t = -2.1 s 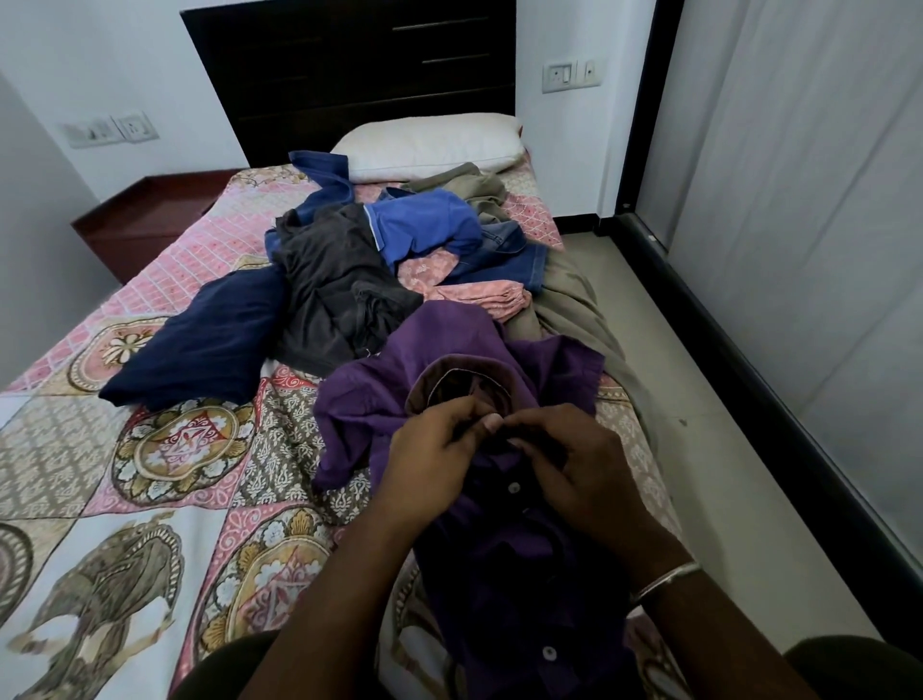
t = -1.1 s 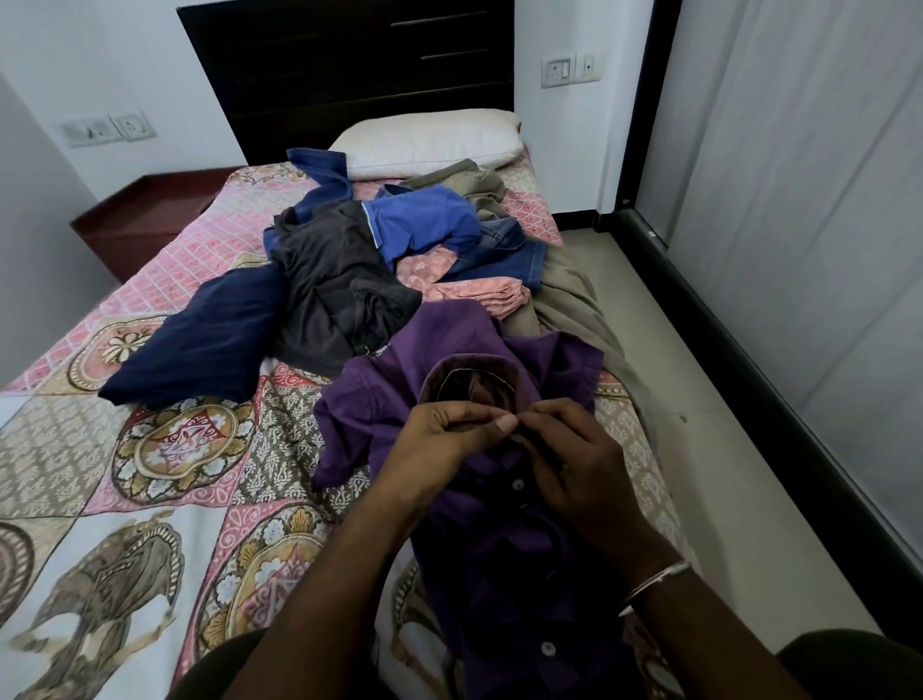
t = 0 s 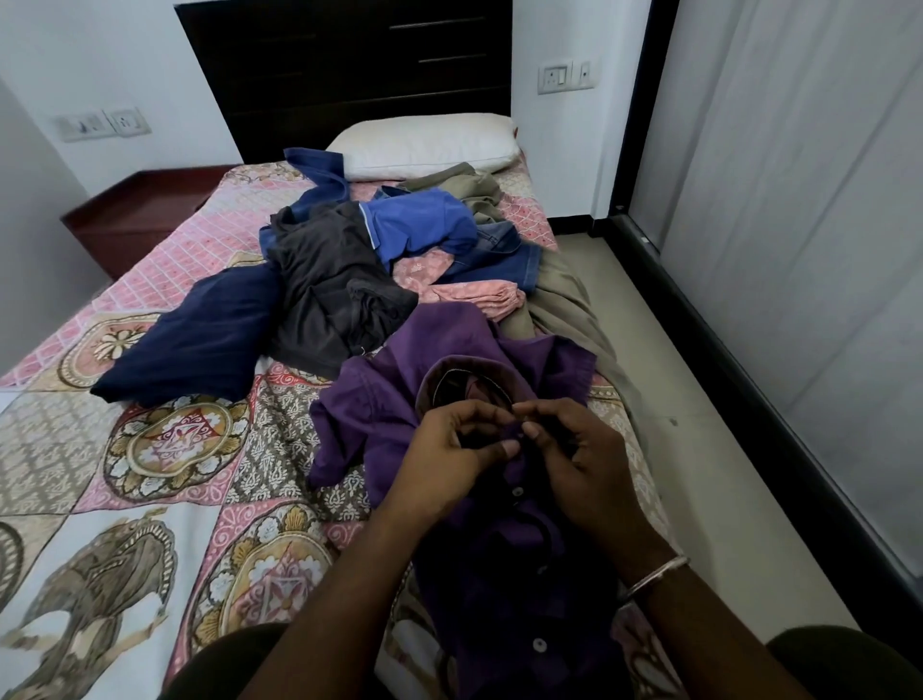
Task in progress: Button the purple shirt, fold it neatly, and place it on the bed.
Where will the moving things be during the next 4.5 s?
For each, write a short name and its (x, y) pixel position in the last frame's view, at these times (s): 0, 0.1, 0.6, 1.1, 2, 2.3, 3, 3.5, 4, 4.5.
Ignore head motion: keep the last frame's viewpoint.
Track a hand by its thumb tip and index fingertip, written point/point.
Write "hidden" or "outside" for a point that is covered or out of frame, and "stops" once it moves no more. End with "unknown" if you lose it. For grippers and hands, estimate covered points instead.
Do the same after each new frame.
purple button-up shirt: (498, 508) (501, 510) (504, 523) (504, 524) (501, 525) (503, 524) (531, 429) (664, 298) outside hidden
left hand: (514, 443)/(516, 426) (523, 448)/(521, 424) (529, 440)/(541, 438) (520, 447)/(528, 432) (541, 452)/(544, 432) (534, 446)/(547, 431) (575, 364)/(575, 354) (683, 240)/(669, 228) outside unknown
right hand: (527, 423)/(514, 406) (535, 422)/(524, 403) (550, 441)/(543, 425) (566, 446)/(552, 443) (551, 447)/(540, 427) (557, 449)/(544, 435) (584, 360)/(578, 358) (683, 226)/(680, 231) outside unknown

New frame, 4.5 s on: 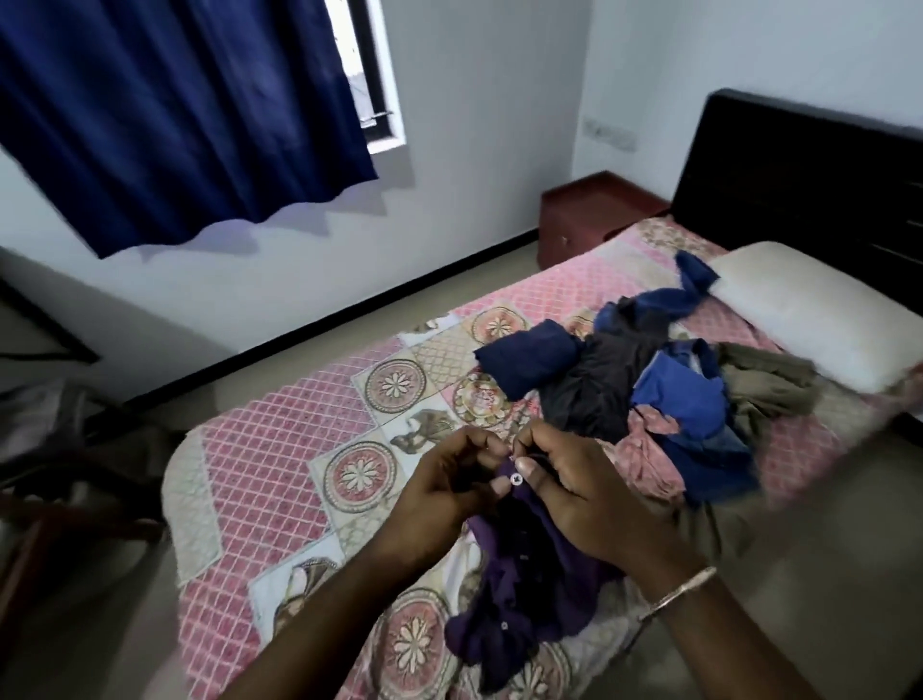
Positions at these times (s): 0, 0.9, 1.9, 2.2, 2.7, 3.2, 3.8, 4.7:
purple button-up shirt: (522, 577) outside outside outside outside outside outside outside
left hand: (502, 489)/(501, 464) outside outside outside unknown
right hand: (516, 453)/(522, 463) (351, 640)/(348, 649) (203, 697)/(73, 621) outside outside outside outside outside

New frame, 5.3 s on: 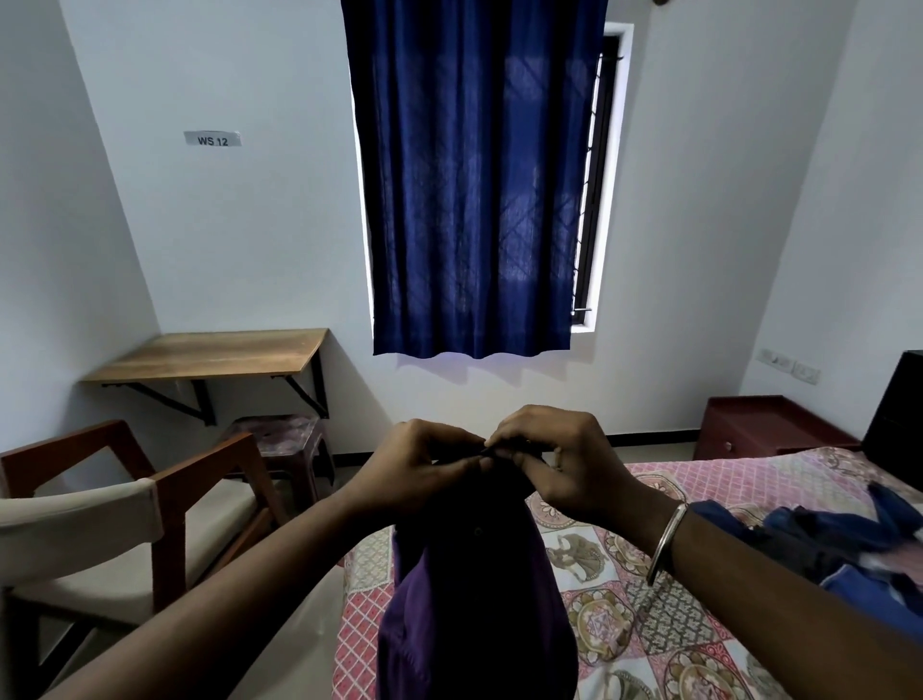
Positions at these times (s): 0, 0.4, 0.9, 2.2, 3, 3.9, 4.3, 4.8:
purple button-up shirt: (476, 606) (492, 612) (506, 631) (504, 615) (528, 611) (567, 639) (531, 619) (453, 654)
left hand: (488, 459)/(497, 447) (496, 467)/(506, 453) (511, 482)/(519, 469) (491, 466)/(510, 474) (468, 506)/(486, 474) (498, 517)/(496, 495) (428, 461)/(446, 452) (473, 467)/(490, 459)
right hand: (505, 441)/(492, 441) (508, 447)/(504, 441) (515, 461)/(515, 449) (539, 448)/(549, 477) (578, 442)/(588, 431) (647, 465)/(620, 436) (656, 457)/(618, 447) (567, 640)/(542, 587)

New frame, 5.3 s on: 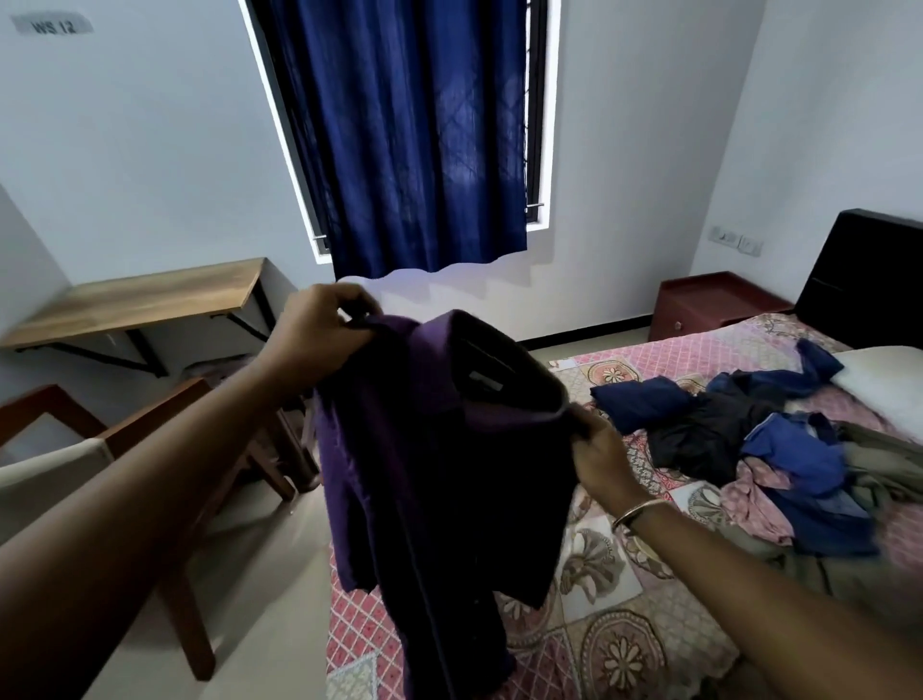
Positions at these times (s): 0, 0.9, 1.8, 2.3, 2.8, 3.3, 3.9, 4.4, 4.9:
purple button-up shirt: (440, 498) (548, 580) (514, 542) (502, 539) (486, 531) (487, 535) (495, 530) (503, 527) (508, 526)
left hand: (377, 328)/(382, 322) (397, 486)/(382, 493) (398, 452)/(397, 466) (415, 475)/(418, 479) (394, 463)/(393, 466) (435, 481)/(425, 473) (538, 504)/(526, 488) stops
right hand: (562, 431)/(544, 418) (652, 412)/(631, 421) (561, 423)/(562, 430) (534, 445)/(534, 449) (505, 434)/(507, 429) (538, 458)/(546, 445) (581, 472)/(589, 474) (616, 465)/(628, 464) (625, 460)/(635, 447)

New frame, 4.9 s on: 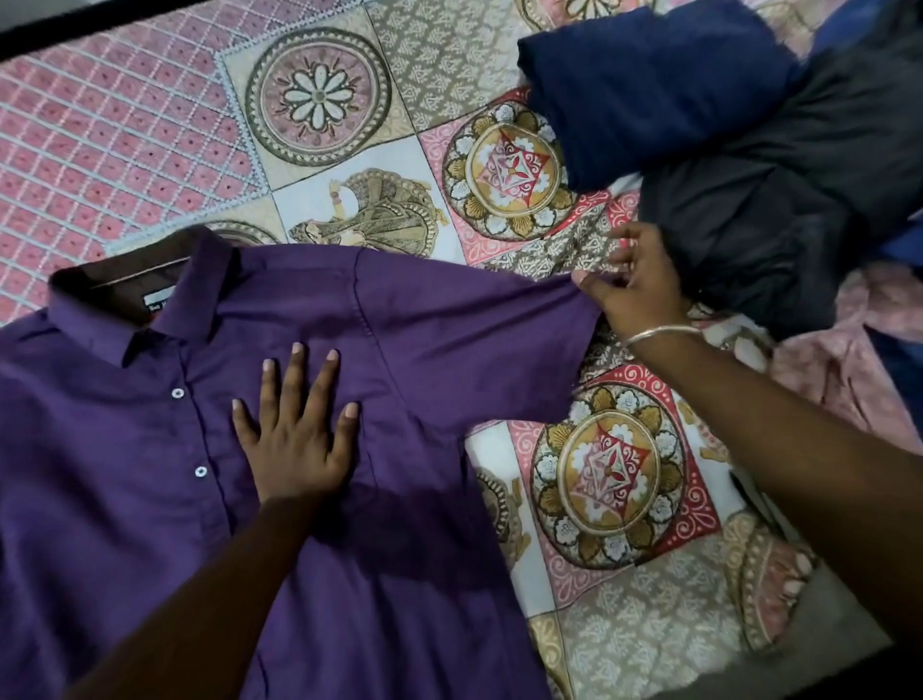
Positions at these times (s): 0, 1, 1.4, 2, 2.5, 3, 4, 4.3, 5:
purple button-up shirt: (238, 520) (238, 544) (256, 525) (266, 532) (270, 544) (267, 546) (256, 546) (233, 580) (246, 577)
left hand: (349, 406)/(324, 357) (469, 454)/(463, 400) (459, 471)/(471, 446) (489, 455)/(490, 433) (491, 455)/(490, 435) (492, 463)/(498, 428) outside outside outside
right hand: (576, 275)/(607, 241) (476, 648)/(498, 617) outside outside outside outside outside/(543, 697) outside outside

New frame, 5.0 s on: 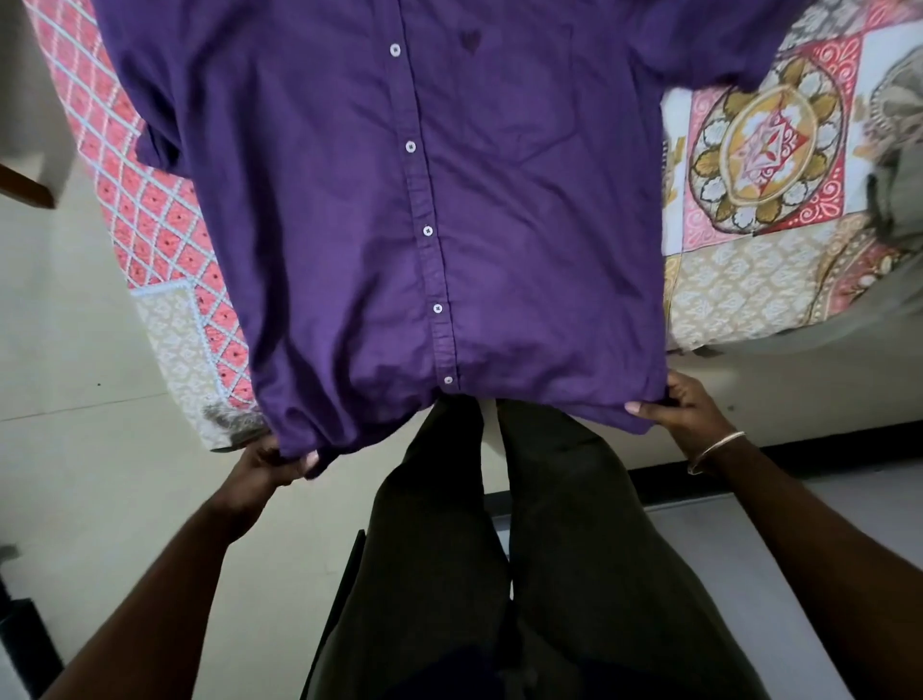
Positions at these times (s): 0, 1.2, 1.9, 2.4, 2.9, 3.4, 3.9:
purple button-up shirt: (421, 166) (421, 176) (414, 138) (408, 131) (418, 137) (406, 126) (405, 128)
left hand: (319, 456)/(307, 458) (279, 449)/(275, 449) (287, 263)/(245, 228) (268, 164)/(213, 125) (133, 72)/(143, 104) (102, 50)/(110, 67) (149, 72)/(151, 74)
right hand: (625, 414)/(625, 384) (634, 409)/(637, 399) (512, 238)/(543, 183) (382, 129)/(408, 48) (388, 132)/(417, 56) (391, 137)/(418, 63) (393, 137)/(419, 64)

